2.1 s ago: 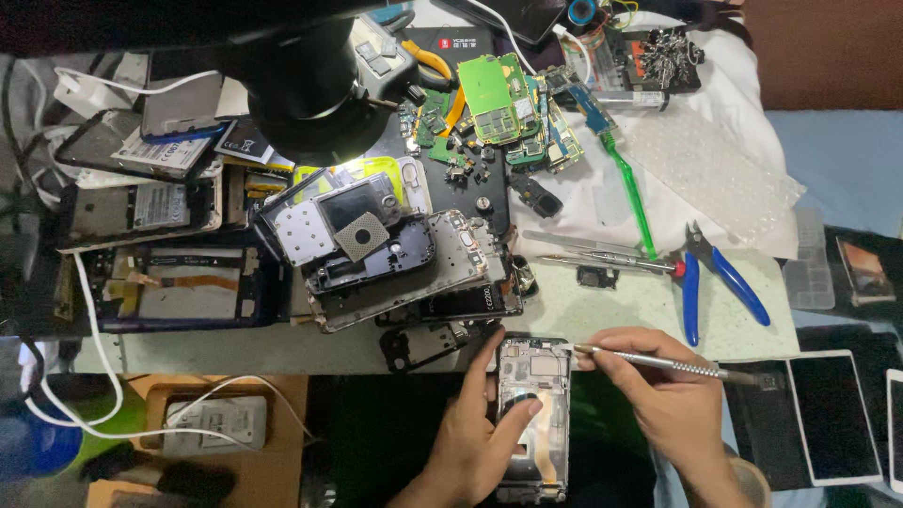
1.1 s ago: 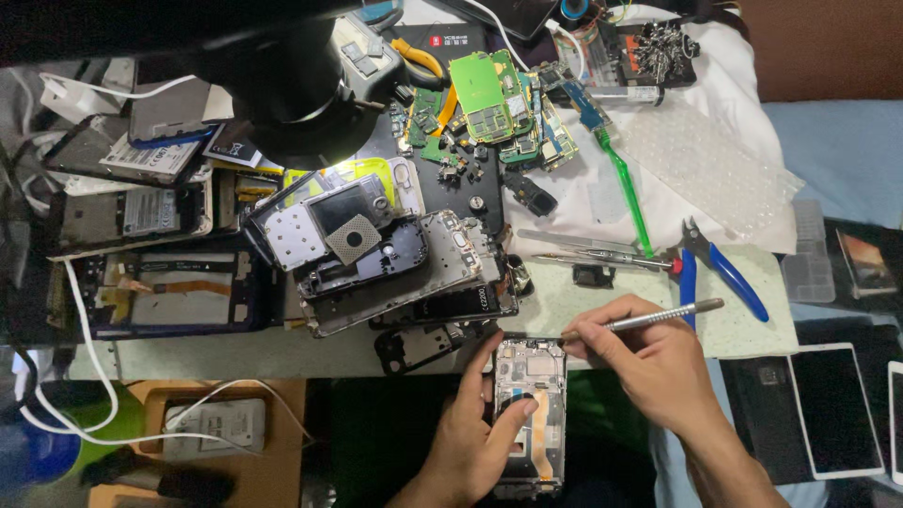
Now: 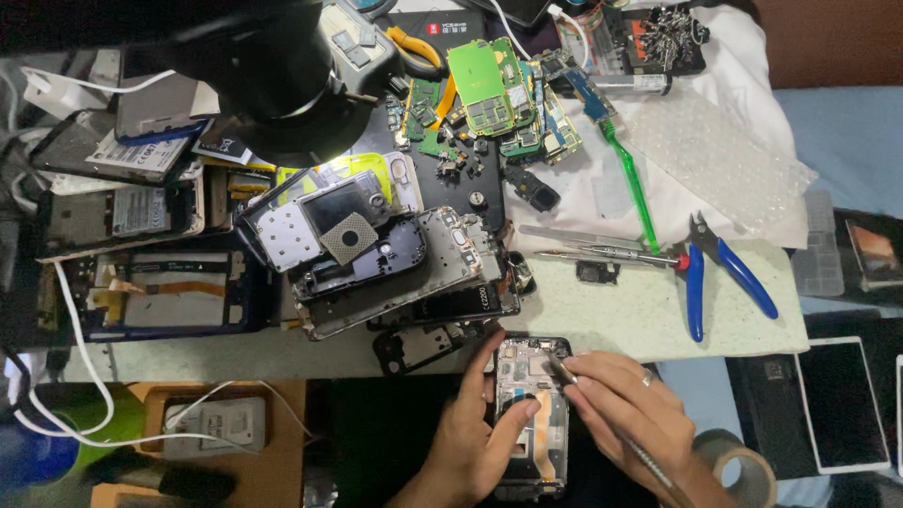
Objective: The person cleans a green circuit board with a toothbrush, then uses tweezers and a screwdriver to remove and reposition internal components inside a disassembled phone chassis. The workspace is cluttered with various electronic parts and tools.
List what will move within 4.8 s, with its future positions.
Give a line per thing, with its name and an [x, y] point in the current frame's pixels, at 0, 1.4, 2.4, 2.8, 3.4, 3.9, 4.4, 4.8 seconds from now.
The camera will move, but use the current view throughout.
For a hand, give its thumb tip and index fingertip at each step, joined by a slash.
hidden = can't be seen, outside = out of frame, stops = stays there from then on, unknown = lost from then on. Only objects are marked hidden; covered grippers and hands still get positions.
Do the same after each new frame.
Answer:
metal precision knife: [618, 430] [588, 432] [656, 396] [641, 399] [650, 404] [673, 395] [555, 451] [590, 413]
left hand: [531, 405]/[499, 332] [529, 408]/[498, 336] [531, 407]/[497, 336] [530, 407]/[498, 337] [534, 405]/[527, 349] [525, 393]/[533, 392] [518, 390]/[532, 390] [518, 386]/[534, 387]
right hand: [567, 389]/[582, 373] [557, 388]/[575, 380] [597, 369]/[594, 364] [591, 381]/[591, 370] [596, 393]/[595, 382] [626, 379]/[618, 390] [538, 413]/[525, 378] [563, 370]/[555, 349]

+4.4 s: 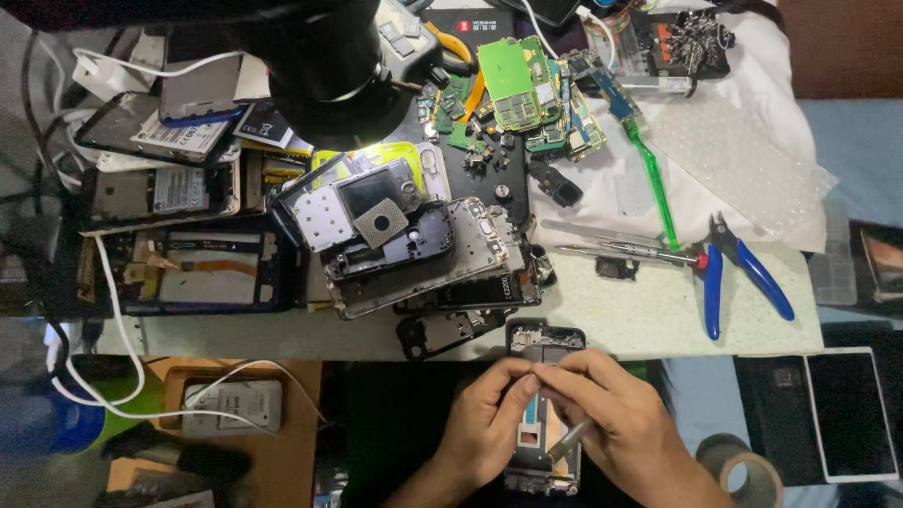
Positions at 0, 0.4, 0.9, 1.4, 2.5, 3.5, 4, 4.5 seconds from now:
disassembled phone chassis with orange flex cable: [543, 406] [546, 410] [544, 412] [545, 406] [557, 394] [545, 377] [569, 397] [566, 382]
metal precision knife: [570, 437] [606, 401] [770, 21] [724, 343] [655, 387] [652, 347] [609, 358] [688, 343]
left hand: [533, 380]/[546, 382] [533, 376]/[548, 378] [543, 390]/[548, 376] [548, 395]/[548, 372] [545, 400]/[557, 359] [511, 395]/[468, 325] [532, 411]/[521, 368] [528, 396]/[518, 356]
right hand: [553, 401]/[542, 366] [580, 359]/[573, 338] [731, 32]/[724, 31] [718, 327]/[658, 336] [594, 430]/[608, 389] [605, 374]/[594, 364] [613, 361]/[600, 344] [651, 343]/[653, 333]

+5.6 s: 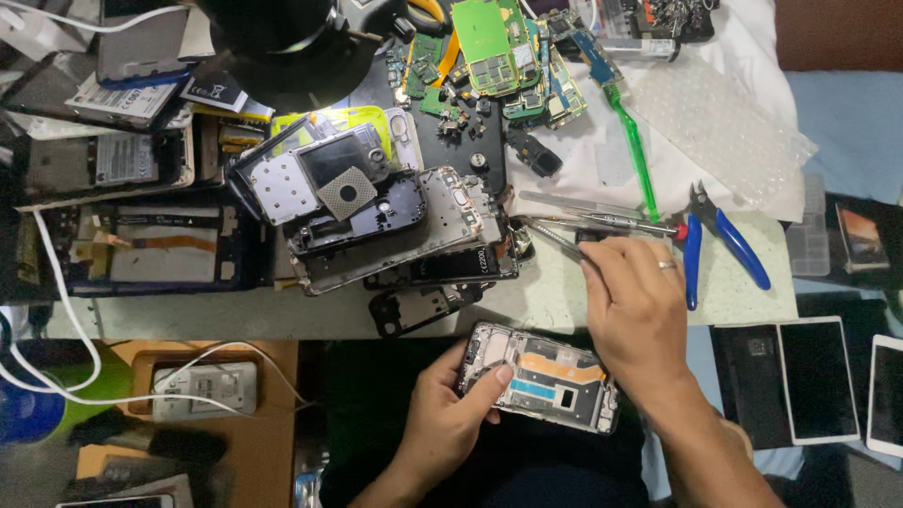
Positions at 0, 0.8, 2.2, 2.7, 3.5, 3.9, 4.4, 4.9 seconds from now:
disassembled phone chassis with orange flex cable: [540, 377] [576, 356] [592, 327] [607, 320] [625, 325] [670, 334] [614, 297] [583, 334]
metal precision knife: [564, 243] [598, 247] stops
left hand: [506, 369]/[514, 359] [569, 336]/[532, 286] [613, 373]/[603, 365] [643, 366]/[633, 349] [609, 318]/[594, 317] [622, 392]/[584, 346] [525, 271]/[615, 224] [476, 253]/[626, 276]
right hand: [586, 264]/[585, 247] [621, 367]/[594, 357] [625, 354]/[606, 359] [648, 353]/[622, 367] [663, 349]/[628, 372] [727, 360]/[710, 328] [630, 358]/[589, 340] [589, 418]/[618, 380]

